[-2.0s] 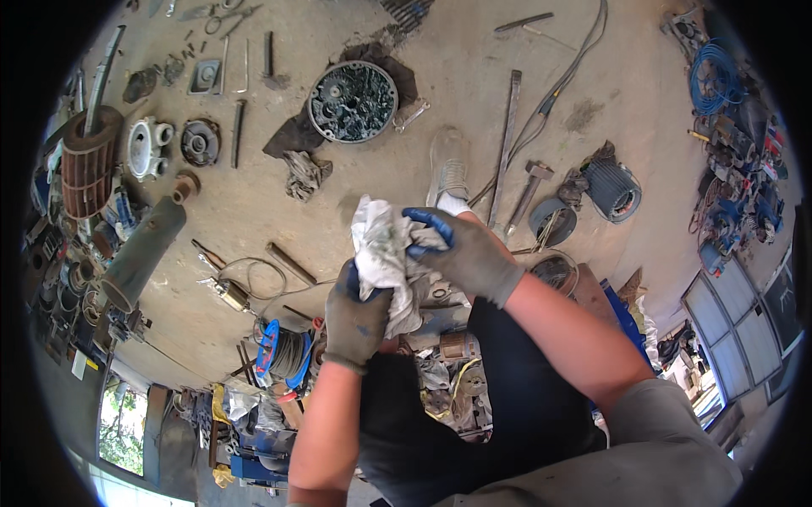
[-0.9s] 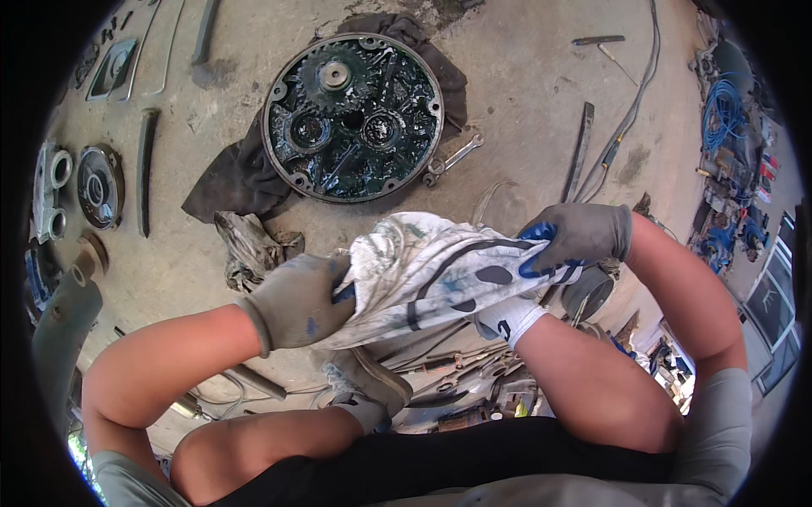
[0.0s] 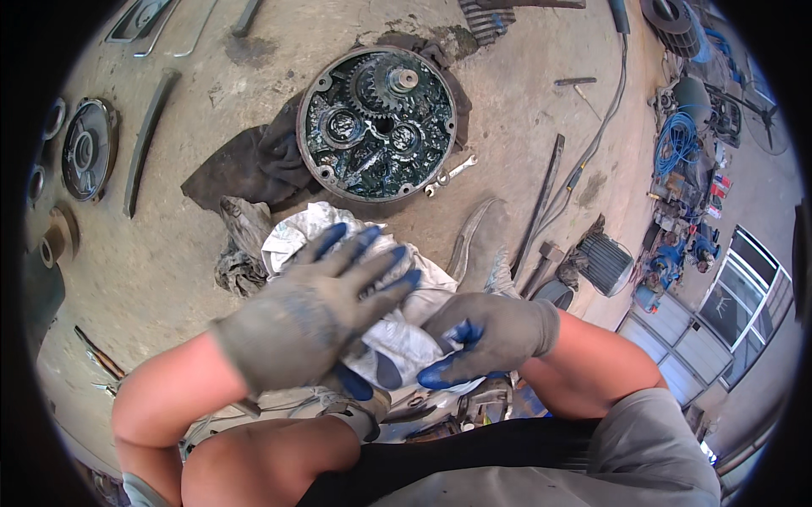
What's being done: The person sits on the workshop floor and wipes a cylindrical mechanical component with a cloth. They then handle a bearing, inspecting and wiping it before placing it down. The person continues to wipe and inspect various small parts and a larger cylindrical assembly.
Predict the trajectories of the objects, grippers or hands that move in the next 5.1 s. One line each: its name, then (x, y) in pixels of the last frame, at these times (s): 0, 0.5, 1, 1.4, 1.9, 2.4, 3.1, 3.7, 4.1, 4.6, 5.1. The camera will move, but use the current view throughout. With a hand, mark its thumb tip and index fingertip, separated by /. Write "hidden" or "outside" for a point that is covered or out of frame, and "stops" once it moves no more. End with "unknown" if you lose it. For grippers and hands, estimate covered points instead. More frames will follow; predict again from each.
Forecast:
white rag with dark print: (393, 317) (334, 245) (323, 237) (323, 234) (325, 231) (326, 227) (337, 237) (390, 219) (378, 233) (327, 222) (388, 300)
left hand: (359, 360)/(393, 271) (422, 267)/(410, 232) (403, 252)/(392, 224) (406, 261)/(392, 228) (413, 254)/(391, 216) (416, 249)/(394, 210) (422, 279)/(410, 222) (406, 246)/(393, 202) (400, 263)/(387, 218) (399, 278)/(377, 232) (385, 332)/(382, 299)
right hand: (432, 371)/(413, 351) (384, 194)/(415, 166) (381, 181)/(393, 141) (380, 192)/(371, 162) (377, 183)/(375, 155) (392, 177)/(397, 148) (423, 196)/(418, 176) (406, 162)/(402, 145) (389, 176)/(393, 150) (372, 205)/(366, 179) (465, 323)/(449, 302)

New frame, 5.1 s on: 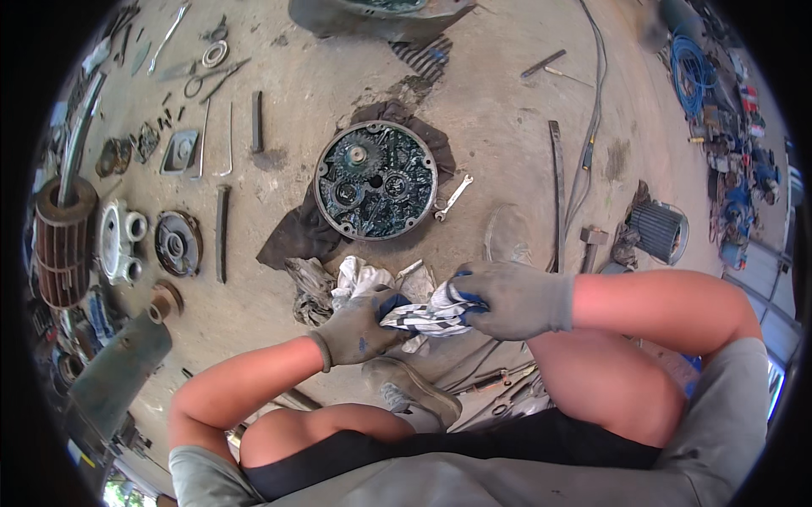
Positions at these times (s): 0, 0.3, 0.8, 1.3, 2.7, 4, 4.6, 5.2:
white rag with dark print: (406, 308) (380, 318) (398, 316) (399, 317) (405, 310) (409, 309) (409, 305) (400, 303)
left hand: (411, 334)/(410, 310) (389, 355)/(379, 344) (357, 318)/(372, 297) (379, 304)/(400, 329) (381, 298)/(401, 296) (398, 300)/(419, 298) (399, 301)/(417, 300) (393, 303)/(405, 300)
right hand: (466, 315)/(457, 302) (436, 337)/(418, 319) (425, 334)/(404, 314) (435, 377)/(420, 354) (452, 358)/(437, 321) (447, 340)/(429, 305) (441, 334)/(429, 301) (438, 333)/(420, 303)

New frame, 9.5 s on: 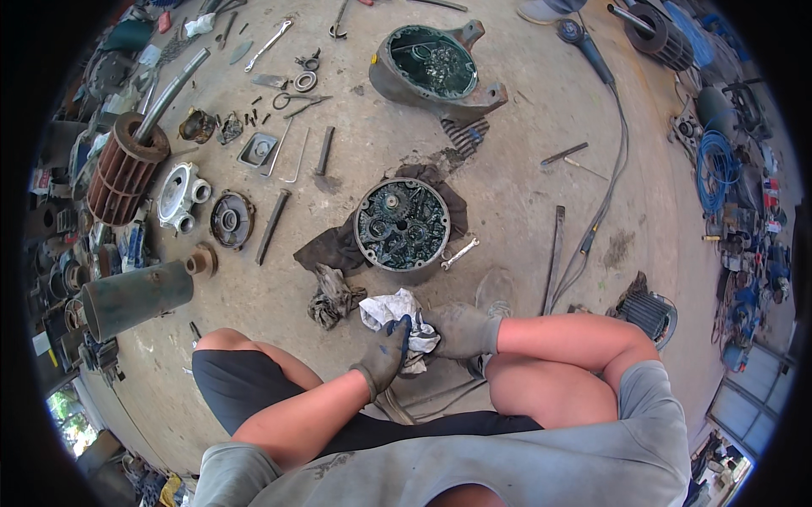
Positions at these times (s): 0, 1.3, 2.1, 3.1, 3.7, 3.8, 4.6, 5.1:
white rag with dark print: (402, 317) (445, 336) (451, 344) (388, 285) (397, 287) (395, 287) (410, 287) (443, 304)
shiny metal rotor with bearing and geared shaft: hidden (213, 406) (213, 406) (221, 399) (213, 392) (213, 392) (218, 393) (226, 396)
left hand: (403, 327)/(411, 321) (301, 325)/(286, 292) (248, 393)/(258, 397) (238, 419)/(222, 422) (239, 399)/(208, 394) (238, 398)/(207, 393) (235, 393)/(216, 385) (235, 393)/(221, 384)
right hand: (426, 353)/(422, 327) (487, 350)/(462, 327) (502, 348)/(491, 322) (537, 348)/(534, 327) (533, 355)/(523, 335) (531, 358)/(521, 338) (514, 359)/(524, 341) (514, 354)/(524, 336)

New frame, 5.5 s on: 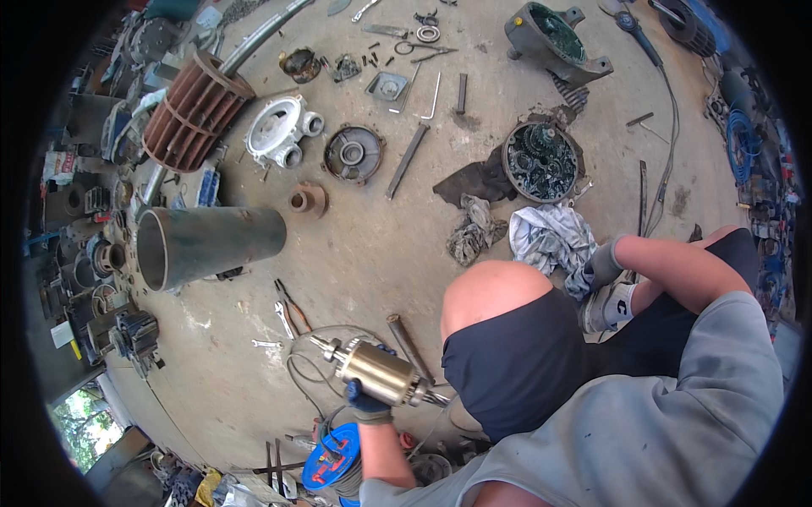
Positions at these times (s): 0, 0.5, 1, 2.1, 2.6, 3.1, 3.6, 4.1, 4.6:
white rag with dark print: (553, 245) (624, 251) stops
shiny metal rotor with bearing and geared shaft: (377, 373) (372, 351) (658, 124) (681, 164) (668, 122) (698, 95) (674, 142) (663, 157) (667, 166)
left hand: (352, 384)/(362, 345) (318, 405)/(311, 283) (525, 210)/(484, 9) (547, 445)/(543, 54) (476, 213)/(502, 83) (671, 260)/(556, 124) (627, 232)/(592, 187) (610, 229)/(596, 182) (611, 229)/(594, 190)
right hand: (594, 292)/(593, 276) (623, 232)/(618, 204) (673, 277)/(702, 63) (637, 298)/(549, 205) (641, 219)/(615, 87) (691, 69)/(613, 43) (694, 172)/(634, 78) (672, 220)/(647, 93) (676, 242)/(662, 100)

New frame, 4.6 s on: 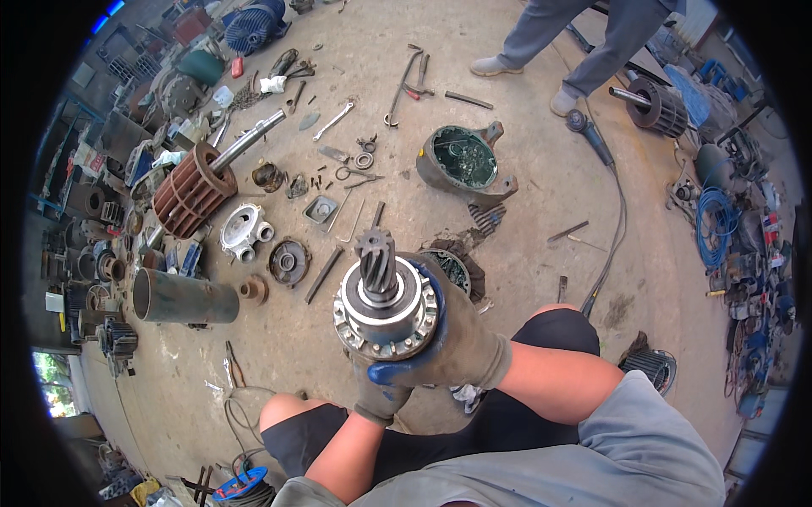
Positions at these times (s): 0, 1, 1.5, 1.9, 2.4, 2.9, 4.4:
shiny metal rotor with bearing and geared shaft: (386, 317) (405, 342) (412, 301) (414, 303) (430, 279) (436, 283) (387, 345)
left hand: (422, 357)/(410, 323) (442, 417)/(442, 366) (428, 344)/(424, 330) (430, 356)/(429, 334) (415, 370)/(449, 335) (291, 335)/(314, 316) (326, 307)/(374, 290)
right hand: (374, 380)/(384, 258) (434, 343)/(389, 284) (411, 295)/(401, 246) (422, 288)/(401, 251) (468, 219)/(407, 221) (459, 240)/(418, 230) (365, 340)/(357, 310)

